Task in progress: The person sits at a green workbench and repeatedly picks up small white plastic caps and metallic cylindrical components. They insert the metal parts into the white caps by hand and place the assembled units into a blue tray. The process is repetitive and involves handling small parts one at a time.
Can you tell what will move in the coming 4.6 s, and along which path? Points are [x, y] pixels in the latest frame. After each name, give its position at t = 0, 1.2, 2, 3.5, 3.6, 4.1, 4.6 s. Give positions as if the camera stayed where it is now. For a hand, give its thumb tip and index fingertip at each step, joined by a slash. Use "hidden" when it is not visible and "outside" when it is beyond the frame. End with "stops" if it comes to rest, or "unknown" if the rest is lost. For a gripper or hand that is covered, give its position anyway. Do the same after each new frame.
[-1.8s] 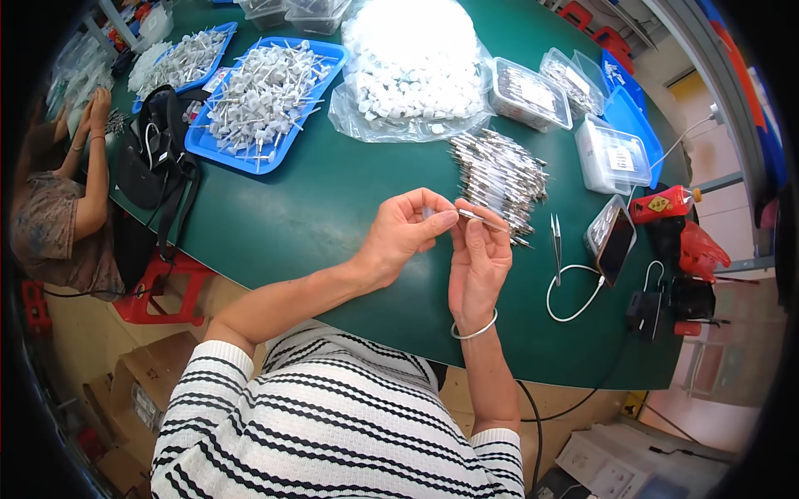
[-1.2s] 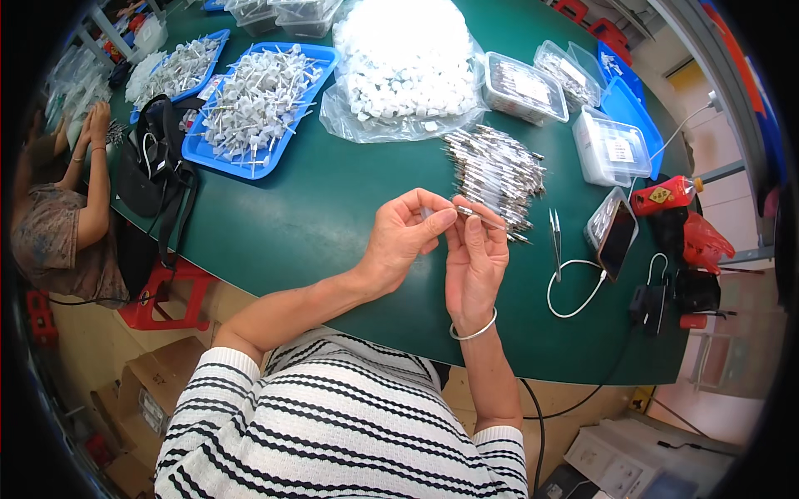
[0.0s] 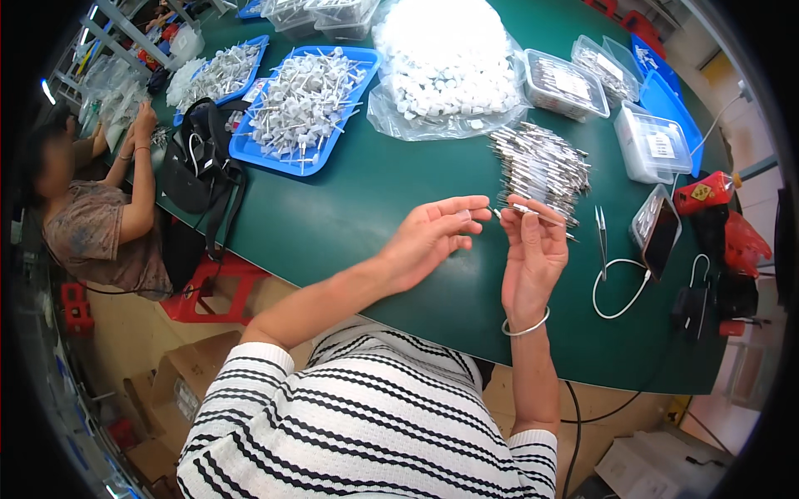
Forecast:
small white plastic cap: [464, 216] [478, 206] [472, 206] stops
thin metal cylindrical component: [532, 213] [517, 203] [514, 206] [509, 211] stops
left hand: [473, 213]/[485, 202] [471, 205]/[479, 196] [462, 191]/[476, 195] [467, 195]/[481, 202] stops
right hand: [533, 215]/[531, 203] [518, 202]/[511, 199] [505, 206]/[510, 204] [496, 208]/[502, 206] [496, 209]/[502, 206] stops

